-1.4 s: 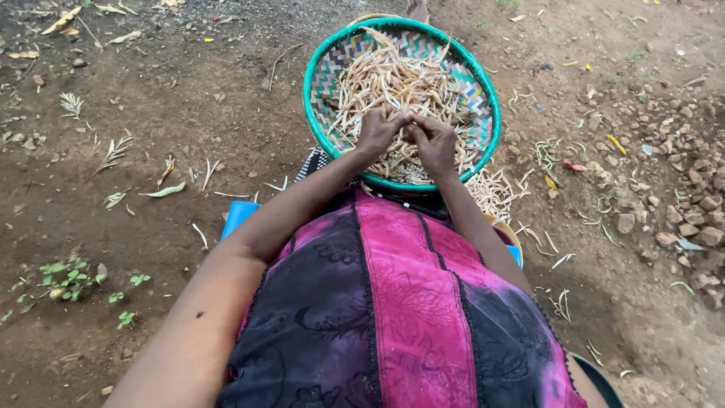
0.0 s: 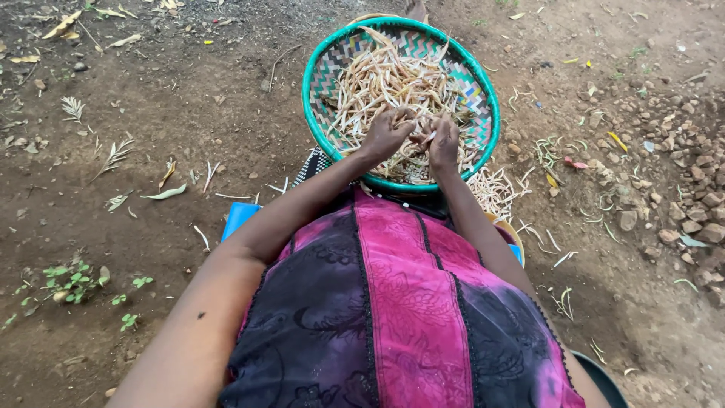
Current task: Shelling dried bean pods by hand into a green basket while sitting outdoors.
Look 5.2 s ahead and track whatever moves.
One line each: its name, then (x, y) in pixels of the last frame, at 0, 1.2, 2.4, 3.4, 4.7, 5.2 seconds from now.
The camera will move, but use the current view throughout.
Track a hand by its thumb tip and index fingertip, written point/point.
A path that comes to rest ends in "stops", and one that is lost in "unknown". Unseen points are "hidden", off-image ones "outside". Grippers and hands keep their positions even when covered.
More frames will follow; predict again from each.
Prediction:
dried bean pod: hidden hidden (399, 105) (402, 120) (405, 121) (408, 128)
left hand: (417, 127)/(422, 123) (376, 101)/(366, 100) (389, 94)/(385, 97) (405, 109)/(404, 112) (405, 115)/(402, 118) (410, 126)/(409, 121)
right hand: (434, 118)/(435, 125) (391, 138)/(388, 132) (412, 109)/(406, 110) (401, 121)/(398, 126) (403, 125)/(403, 125) (414, 123)/(412, 126)

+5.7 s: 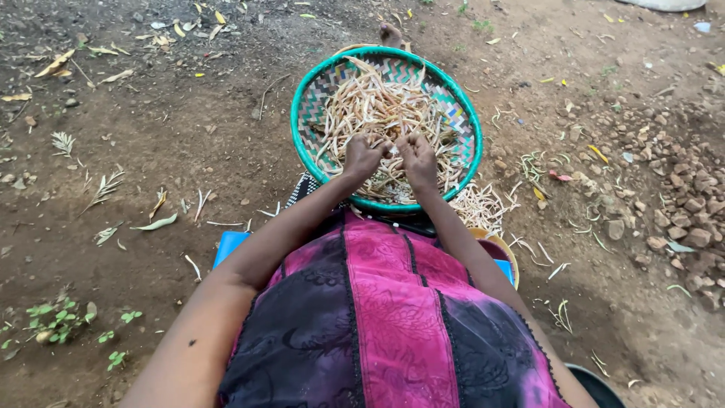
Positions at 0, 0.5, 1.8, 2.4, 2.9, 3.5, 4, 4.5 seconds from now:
left hand: (388, 147)/(389, 152) (390, 145)/(394, 154) (393, 153)/(387, 162) (393, 162)/(394, 168) (394, 145)/(392, 147) (391, 155)/(390, 157) (386, 154)/(388, 152) (388, 150)/(393, 155)
right hand: (398, 139)/(400, 142) (400, 144)/(397, 146) (393, 147)/(392, 148) (398, 147)/(396, 149) (393, 148)/(391, 151) (394, 152)/(389, 154) (394, 153)/(390, 151) (391, 147)/(387, 138)

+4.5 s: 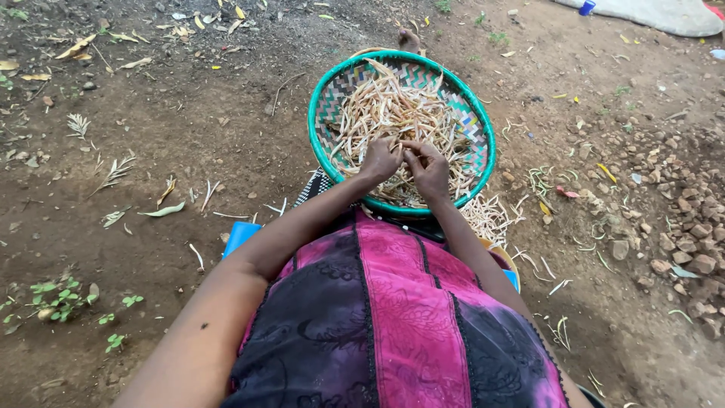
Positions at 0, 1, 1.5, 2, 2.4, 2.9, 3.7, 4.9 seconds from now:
left hand: (402, 153)/(407, 158) (402, 136)/(402, 134) (406, 133)/(400, 137) (406, 137)/(404, 141) (415, 145)/(411, 145) (412, 152)/(410, 148) (409, 156)/(410, 151) (408, 157)/(408, 160)
right hand: (406, 150)/(402, 141) (413, 143)/(409, 145) (403, 149)/(406, 147) (408, 150)/(405, 150) (413, 149)/(412, 149) (411, 154)/(411, 156) stops

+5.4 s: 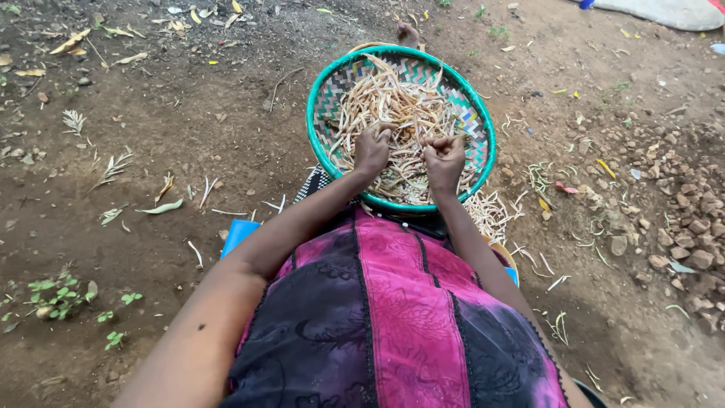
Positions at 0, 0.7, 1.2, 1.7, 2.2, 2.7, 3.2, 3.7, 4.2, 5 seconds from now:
left hand: (387, 136)/(398, 131) (391, 136)/(397, 135) (402, 131)/(399, 148) (410, 135)/(407, 132) (405, 133)/(401, 134) (403, 131)/(399, 133) (408, 135)/(397, 140) (409, 131)/(400, 141) (415, 138)/(407, 144) (413, 145)/(407, 147)
right hand: (429, 148)/(438, 142) (407, 150)/(403, 152) (424, 140)/(421, 140) (394, 151)/(395, 151) (397, 148)/(399, 156) (401, 145)/(399, 147) (403, 144)/(398, 153) (412, 141)/(404, 151) (411, 142)/(405, 145) (417, 140)/(409, 147)

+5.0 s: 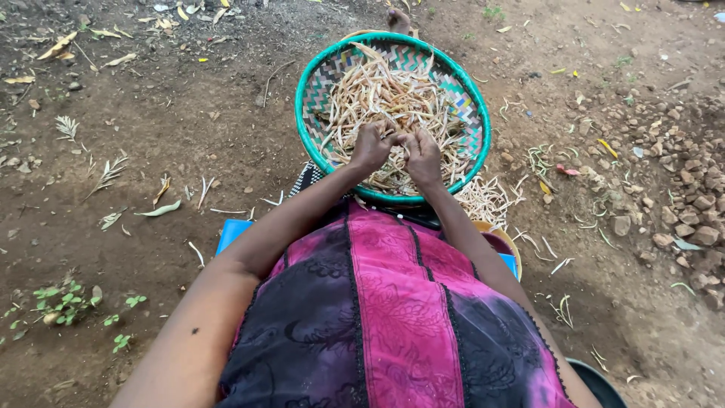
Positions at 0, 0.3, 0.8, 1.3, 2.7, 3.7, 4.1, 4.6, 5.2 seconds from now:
left hand: (407, 135)/(401, 138) (395, 140)/(393, 145) (397, 135)/(395, 143) (396, 144)/(396, 151) (396, 123)/(394, 132) (403, 129)/(397, 146) (402, 131)/(400, 138) (396, 131)/(396, 142) (395, 132)/(393, 139)
right hand: (411, 130)/(403, 137) (392, 140)/(394, 143) (401, 141)/(406, 134) (402, 140)/(407, 132) (399, 134)/(399, 136) (405, 137)/(403, 141) (405, 132)/(405, 138) (405, 138)/(398, 140) (395, 139)/(394, 136)

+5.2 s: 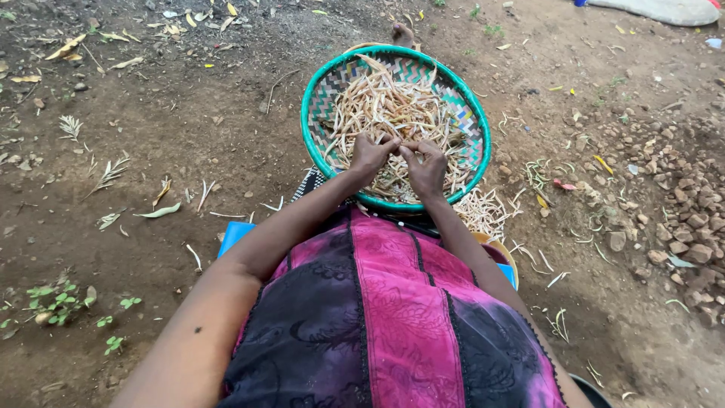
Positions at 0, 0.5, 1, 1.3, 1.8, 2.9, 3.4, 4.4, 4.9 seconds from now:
left hand: (400, 141)/(398, 148) (408, 146)/(402, 151) (406, 152)/(412, 139) (391, 125)/(409, 133) (370, 112)/(406, 131) (404, 152)/(409, 143) (399, 168)/(403, 149) (390, 132)/(389, 120) (374, 155)/(380, 155)
right hand: (400, 148)/(400, 145) (411, 146)/(409, 148) (408, 143)/(405, 147) (423, 142)/(421, 144) (380, 152)/(388, 148) (410, 146)/(405, 122) (425, 134)/(429, 131) (427, 132)/(419, 127) (397, 152)/(382, 140)

